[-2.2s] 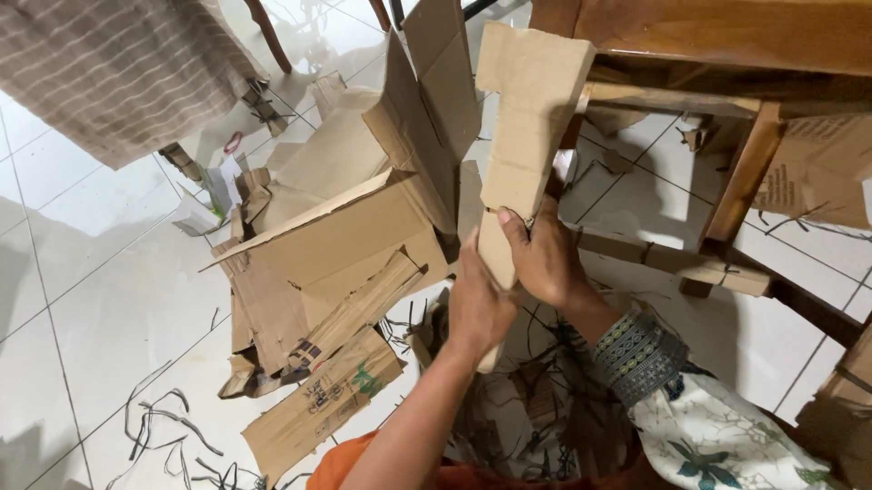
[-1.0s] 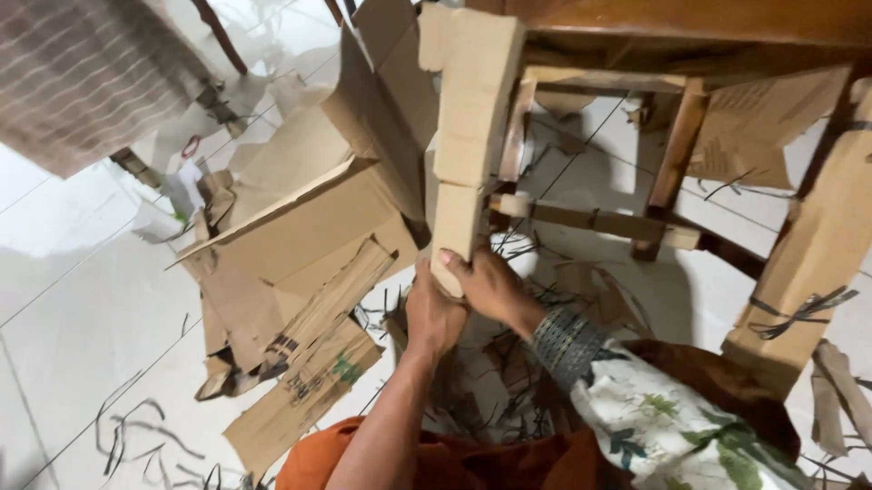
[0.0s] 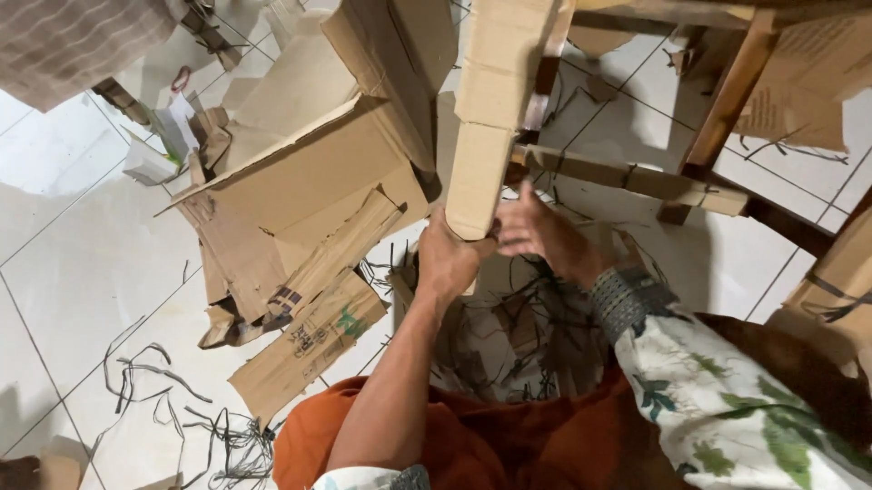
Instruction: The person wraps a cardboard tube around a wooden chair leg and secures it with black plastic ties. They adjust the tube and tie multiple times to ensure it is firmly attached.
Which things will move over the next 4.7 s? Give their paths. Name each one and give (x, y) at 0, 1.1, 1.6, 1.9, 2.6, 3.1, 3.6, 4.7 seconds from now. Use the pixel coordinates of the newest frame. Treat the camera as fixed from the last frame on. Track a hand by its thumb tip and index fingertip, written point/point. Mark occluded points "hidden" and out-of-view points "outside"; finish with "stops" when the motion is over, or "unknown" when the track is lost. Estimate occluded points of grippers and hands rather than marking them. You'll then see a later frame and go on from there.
black plastic tie: hidden (532, 171) (512, 201) (501, 207) hidden hidden hidden (435, 230)
left hand: (500, 246)/(468, 217) (505, 239)/(468, 201) (459, 192)/(476, 203) (493, 180)/(479, 178) (487, 172)/(478, 171) (486, 178)/(468, 186) (463, 215)/(456, 226) (448, 235)/(466, 233)
right hand: (509, 198)/(493, 208) (551, 173)/(539, 181) (517, 208)/(506, 196) (504, 200)/(493, 204) (490, 201)/(494, 209) (449, 256)/(474, 259) (459, 255)/(471, 259) (453, 261)/(460, 250)

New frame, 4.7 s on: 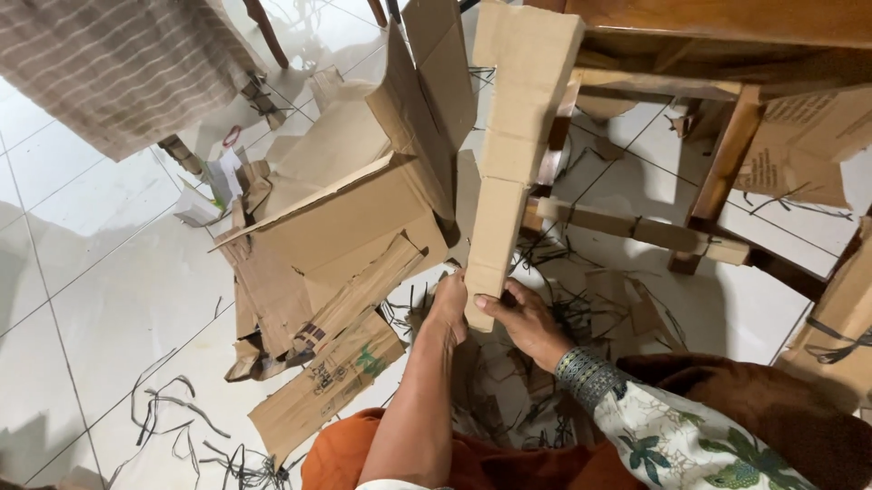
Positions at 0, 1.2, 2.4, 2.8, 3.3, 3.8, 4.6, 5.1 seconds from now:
black plastic tie: (456, 269) (498, 272) (500, 283) (492, 281) (484, 276) (482, 284) stops
left hand: (468, 275)/(484, 274) (495, 290)/(474, 259) (499, 283)/(502, 302) (487, 276)/(482, 272) (473, 269)/(472, 263) (478, 298)/(483, 286) (484, 301)/(480, 302) (476, 296)/(481, 297)
right hand: (474, 296)/(480, 288) (510, 299)/(511, 305) (515, 282)/(511, 284) (501, 296)/(496, 281) (500, 298)/(490, 290) (499, 298)/(497, 301) (499, 293)/(492, 295) (501, 300)/(495, 300)

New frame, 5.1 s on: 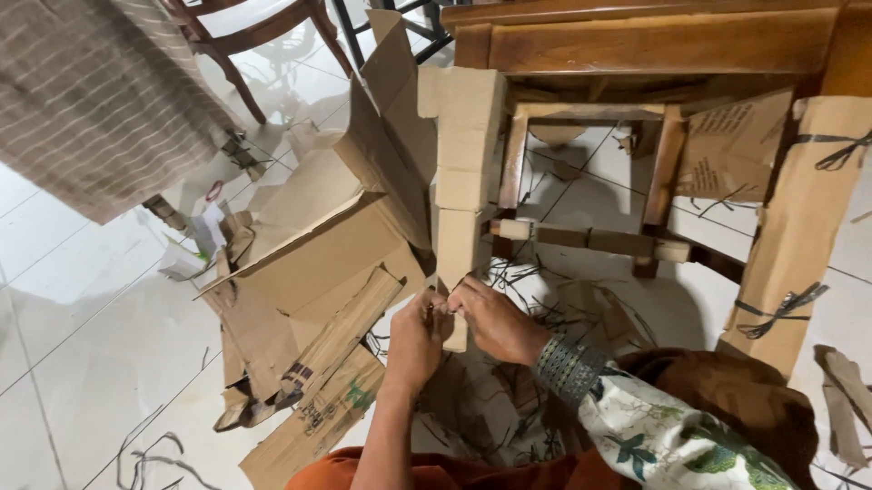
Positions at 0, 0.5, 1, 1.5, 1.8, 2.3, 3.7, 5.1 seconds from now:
black plastic tie: (444, 302) (442, 295) (443, 301) (450, 305) (449, 305) (446, 305) (455, 302) (479, 298)
left hand: (440, 312)/(444, 312) (445, 296)/(445, 302) (435, 297)/(432, 293) (455, 320)/(447, 313) (454, 318)/(436, 308) (449, 317)/(452, 321) (437, 298)/(444, 312) (477, 313)/(481, 308)
right hand: (463, 314)/(456, 314) (457, 310)/(454, 306) (461, 309)/(463, 312) (454, 308)/(458, 314) (453, 305)/(457, 312) (452, 304)/(460, 309) (464, 296)/(472, 318) (486, 300)/(489, 314)

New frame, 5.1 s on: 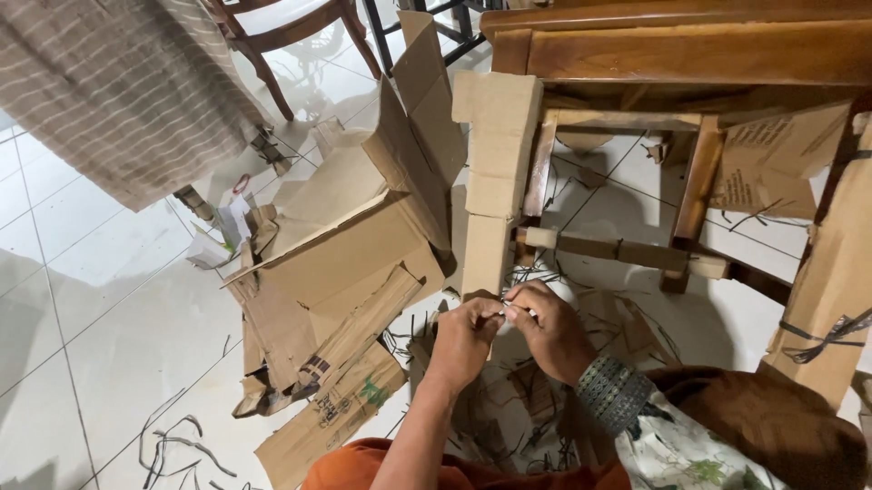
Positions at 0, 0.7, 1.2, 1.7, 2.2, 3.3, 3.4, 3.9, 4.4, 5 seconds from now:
left hand: (500, 319)/(504, 313) (503, 318)/(505, 322) (494, 316)/(487, 300) (495, 311)/(490, 287) (499, 313)/(503, 300) (490, 320)/(476, 299) (491, 321)/(476, 300) (489, 323)/(476, 301) (489, 323)/(480, 302) (493, 324)/(484, 304)
right hand: (510, 306)/(512, 320) (514, 307)/(507, 320) (511, 308)/(507, 299) (510, 313)/(505, 307) (510, 316)/(507, 316) (507, 325)/(494, 314) stops

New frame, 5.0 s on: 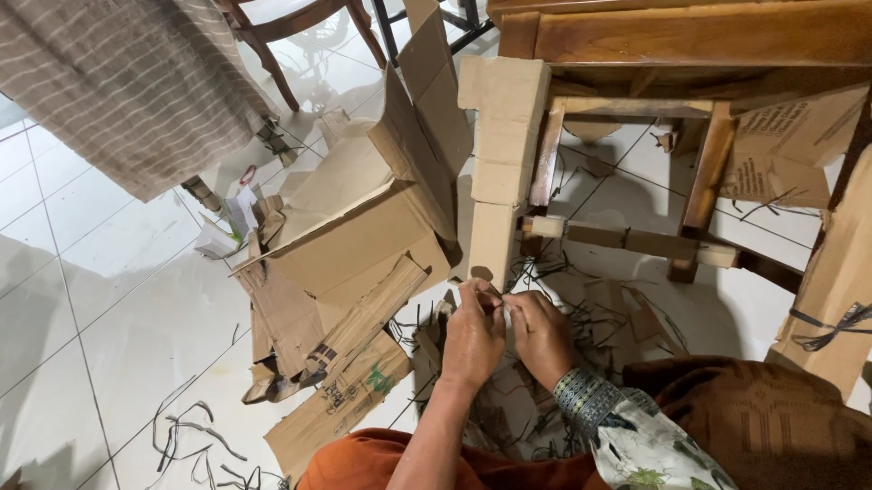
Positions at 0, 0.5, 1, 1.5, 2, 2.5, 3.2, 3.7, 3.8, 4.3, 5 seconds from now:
left hand: (498, 312)/(490, 291) (493, 307)/(483, 306) (493, 312)/(495, 321) (490, 312)/(495, 318) (504, 314)/(506, 303) (494, 304)/(494, 308) (482, 296)/(486, 311) (476, 300)/(484, 312) (480, 299)/(489, 310) (496, 298)/(500, 310) (506, 310)/(513, 311)
right hand: (514, 307)/(505, 300) (511, 310)/(504, 307) (509, 311)/(502, 308) (509, 312)/(502, 312) (520, 304)/(510, 305) (513, 304)/(517, 293) (512, 318)/(505, 314) (524, 306)/(511, 307) (532, 312)/(524, 312) (535, 301)/(527, 308) (516, 299)/(510, 306)

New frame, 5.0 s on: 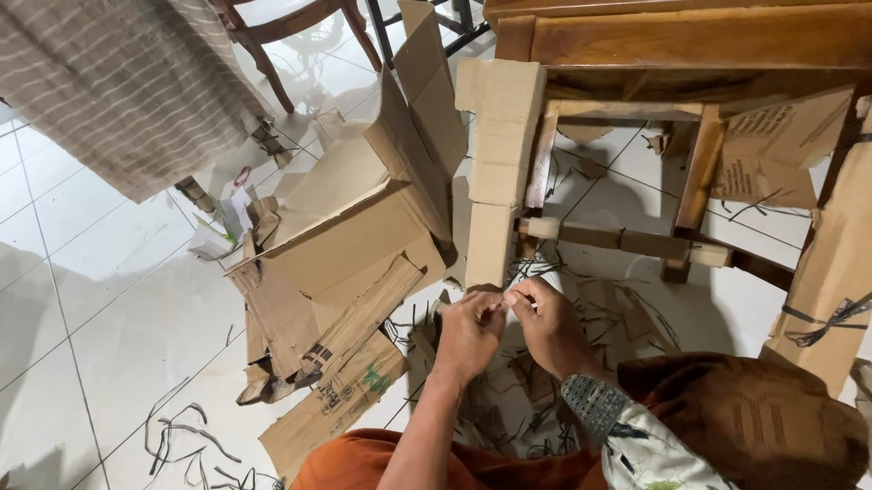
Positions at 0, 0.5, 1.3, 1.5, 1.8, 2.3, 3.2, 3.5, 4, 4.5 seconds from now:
left hand: (502, 305)/(509, 306) (497, 300)/(500, 312) (497, 303)/(483, 292) (492, 302)/(482, 288) (495, 318)/(481, 283) (498, 319)/(488, 279) (491, 311)/(489, 287) (487, 310)/(485, 321) (496, 315)/(501, 319) (482, 313)/(486, 316)
right hand: (511, 293)/(506, 300) (512, 298)/(506, 302) (503, 315)/(505, 300) (506, 311)/(505, 307) (508, 309)/(506, 309) (504, 312)/(507, 305) (504, 308)/(502, 311) (507, 309)/(498, 311) (508, 310)/(499, 309) (516, 306)/(514, 313)

